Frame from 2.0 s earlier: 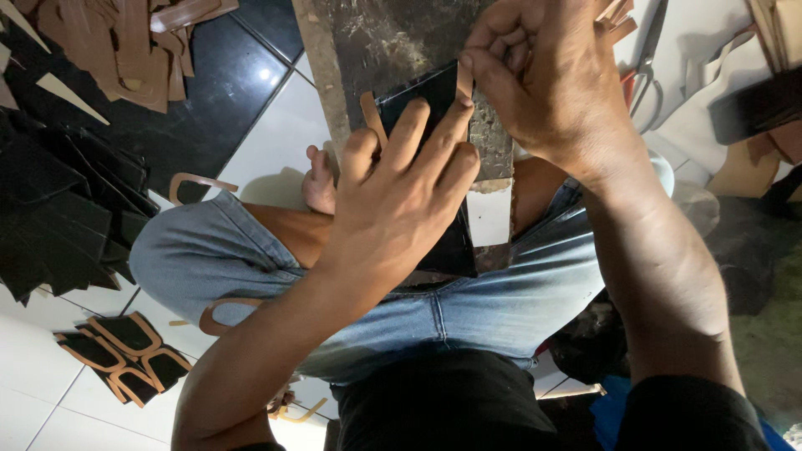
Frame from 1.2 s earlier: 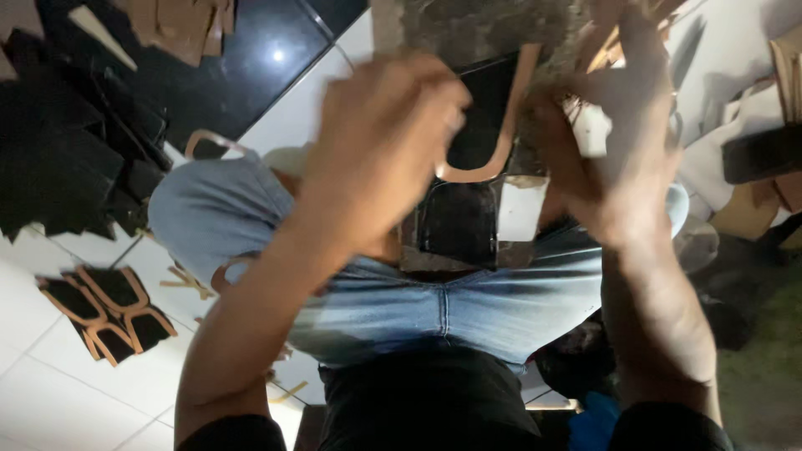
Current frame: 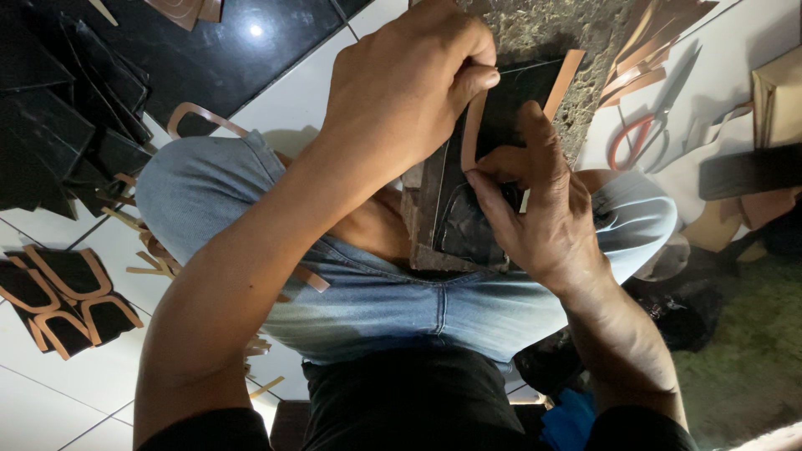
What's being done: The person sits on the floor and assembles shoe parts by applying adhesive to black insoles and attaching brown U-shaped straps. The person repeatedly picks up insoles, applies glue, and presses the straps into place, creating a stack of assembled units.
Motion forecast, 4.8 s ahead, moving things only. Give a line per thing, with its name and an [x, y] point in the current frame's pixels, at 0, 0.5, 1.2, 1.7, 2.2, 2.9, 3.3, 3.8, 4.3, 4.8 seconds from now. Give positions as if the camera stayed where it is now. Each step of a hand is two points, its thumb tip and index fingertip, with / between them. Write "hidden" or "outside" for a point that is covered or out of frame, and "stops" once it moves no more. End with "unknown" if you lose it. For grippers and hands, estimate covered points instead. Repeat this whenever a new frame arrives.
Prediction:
long brown U-shaped strap: [514, 125] [512, 126] [513, 125] [503, 115] [503, 111] [500, 60] stops
brown U-shaped strap: [294, 276] [294, 276] [294, 276] [294, 276] [294, 276] [294, 276] [294, 276] [294, 276] [294, 276] [165, 335]
left hand: [497, 75]/[477, 67] [494, 71]/[470, 66] [486, 68]/[470, 54] [444, 183]/[447, 163] [458, 185]/[462, 163] [367, 196]/[355, 186] [386, 274]/[382, 264] [492, 185]/[498, 163] [327, 238]/[311, 239] [193, 267]/[159, 269]
right hand: [478, 177]/[546, 110] [474, 178]/[528, 110] [478, 179]/[533, 103] [509, 198]/[551, 152] [512, 194]/[564, 148] [579, 176]/[622, 150] [542, 189]/[613, 143] [540, 179]/[574, 151] [568, 216]/[598, 190] [600, 245]/[611, 214]

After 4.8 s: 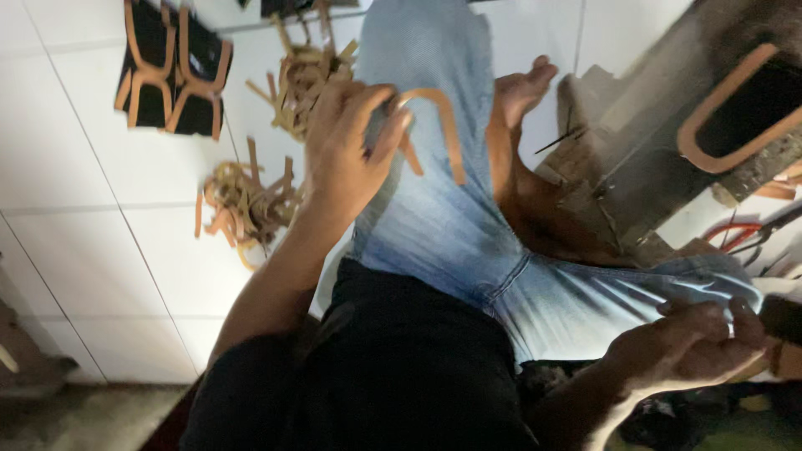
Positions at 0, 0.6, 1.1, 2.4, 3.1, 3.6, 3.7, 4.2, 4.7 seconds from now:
brown U-shaped strap: [429, 128] [278, 183] hidden hidden hidden hidden hidden hidden hidden
left hand: [406, 113]/[388, 93] [249, 190]/[254, 204] [298, 114]/[295, 115] [314, 123]/[317, 108] [290, 98]/[292, 77] [316, 115]/[312, 102] [326, 124]/[323, 107] [336, 130]/[333, 119] [351, 99]/[351, 86]
right hand: [722, 312]/[735, 298] [707, 302]/[720, 288] [721, 303]/[748, 285] [703, 315]/[714, 296] [692, 338]/[718, 309] [714, 327]/[722, 308] [701, 330]/[712, 304] [701, 317]/[720, 303] [727, 323]/[750, 316]

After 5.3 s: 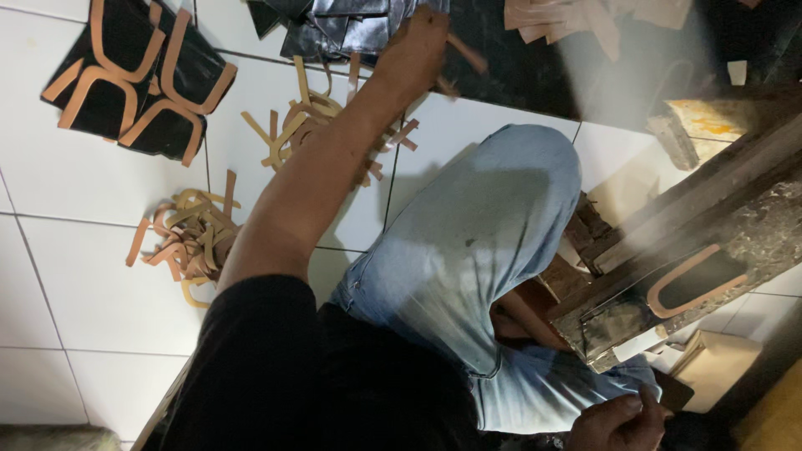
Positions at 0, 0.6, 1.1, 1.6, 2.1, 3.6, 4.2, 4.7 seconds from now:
brown U-shaped strap: [454, 60] [447, 30] stops
short brown U-shaped strap: hidden hidden hidden [326, 107] [379, 174] [630, 363] [562, 337] [549, 297]
yellowish-tan U-shaped strap: hidden hidden hidden [318, 112] [403, 204] [576, 357] [503, 337] [393, 232]
left hand: [435, 52]/[442, 27] [370, 62]/[370, 44] [310, 97]/[299, 81] [329, 82]/[319, 84] [319, 191]/[342, 196] [453, 273]/[464, 264] [489, 355]/[514, 349] [361, 252]/[380, 232]
right hand: [635, 399]/[640, 393] [636, 394]/[642, 383] [627, 383]/[634, 375] [627, 390]/[630, 375] [601, 370]/[624, 361] [626, 371]/[711, 373] [559, 366]/[650, 340] [523, 355]/[610, 332]

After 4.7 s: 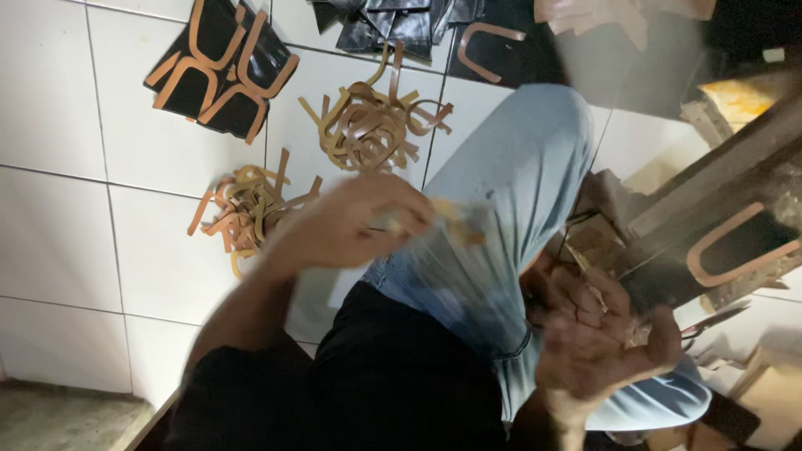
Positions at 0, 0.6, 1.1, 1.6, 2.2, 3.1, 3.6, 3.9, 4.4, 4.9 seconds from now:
short brown U-shaped strap: [591, 282] [613, 381] hidden hidden [745, 404] [688, 340] [674, 319] [678, 311] stops
yellowish-tan U-shaped strap: [445, 219] [403, 81] hidden hidden hidden hidden hidden hidden hidden hidden
left hand: [418, 235]/[434, 219] [405, 101]/[412, 80] [497, 35]/[493, 29] outside [748, 381]/outside [678, 330]/[696, 305] [663, 300]/[663, 288] [663, 295]/[662, 281] stops
right hand: [566, 335]/[656, 316] [629, 401]/[659, 398] [633, 410]/[642, 397] [616, 413]/[676, 422] [683, 381]/outside [666, 357]/[718, 353] [664, 332]/[726, 336] [665, 318]/[728, 328] [655, 314]/[724, 325] [651, 315]/[720, 326]

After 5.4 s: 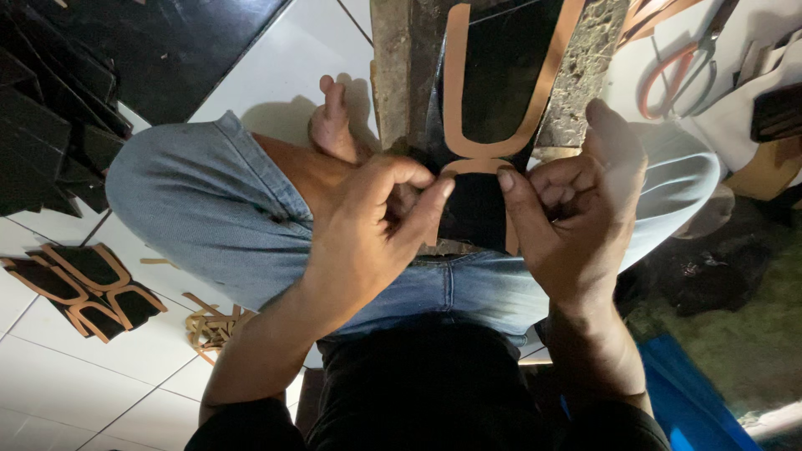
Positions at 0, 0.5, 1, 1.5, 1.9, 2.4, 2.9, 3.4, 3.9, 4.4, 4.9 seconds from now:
short brown U-shaped strap: [475, 198] [482, 196] [491, 191] [499, 188] [494, 185] [496, 184] [493, 198] [452, 196] [458, 194] stops
left hand: [454, 190]/[431, 185] [480, 186]/[486, 163] [481, 182]/[507, 160] [472, 185]/[513, 169] [484, 199]/[504, 175] [493, 206]/[509, 178] [449, 226]/[453, 197] [429, 256]/[425, 221] [433, 250]/[428, 222] [425, 248]/[427, 237] [428, 250]/[424, 238]
right hand: [510, 180]/[595, 120] [517, 188]/[597, 130] [524, 227]/[593, 179] [529, 233]/[600, 188] [510, 242]/[584, 211] [508, 244]/[575, 219] [539, 243]/[628, 216] [474, 196]/[493, 155] [474, 192]/[481, 153] [475, 193]/[473, 156] [474, 198]/[473, 162]

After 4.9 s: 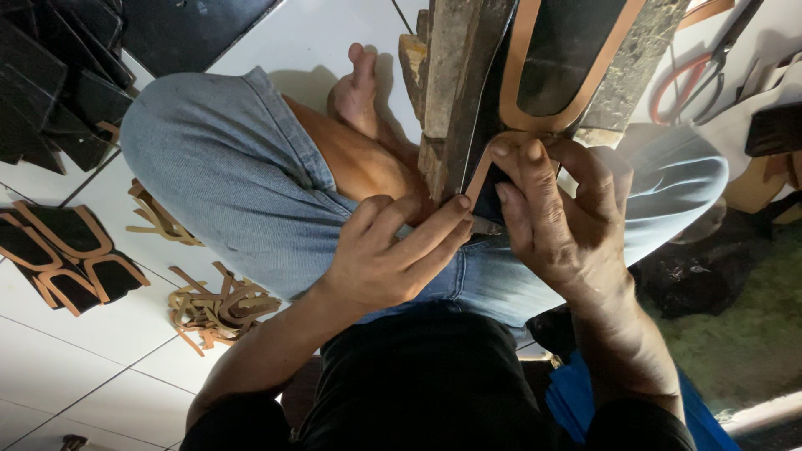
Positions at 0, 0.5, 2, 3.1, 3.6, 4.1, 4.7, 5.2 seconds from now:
glossy black insole piece: [539, 106] [539, 106] [539, 106] [558, 103] [610, 102] [587, 236] [576, 251] [575, 253]
long brown U-shaped strap: [561, 60] [561, 60] [561, 60] [589, 46] [635, 31] [585, 183] [526, 225] [516, 228]
short brown U-shaped strap: [506, 173] [519, 168] [523, 158] [532, 176] [598, 177] [630, 284] [647, 292] [647, 299]
left hand: [460, 234]/[460, 220] [460, 228]/[459, 218] [486, 194]/[524, 150] [469, 238]/[485, 212] [483, 255]/[488, 228] [553, 216]/[562, 216] [578, 282]/[573, 269] [580, 288]/[575, 272]
right hand: [513, 184]/[532, 139] [515, 193]/[511, 163] [538, 226]/[600, 204] [548, 245]/[617, 208] [623, 243]/[726, 217] [694, 303]/[771, 273] [658, 286]/[757, 239] [641, 287]/[765, 246]

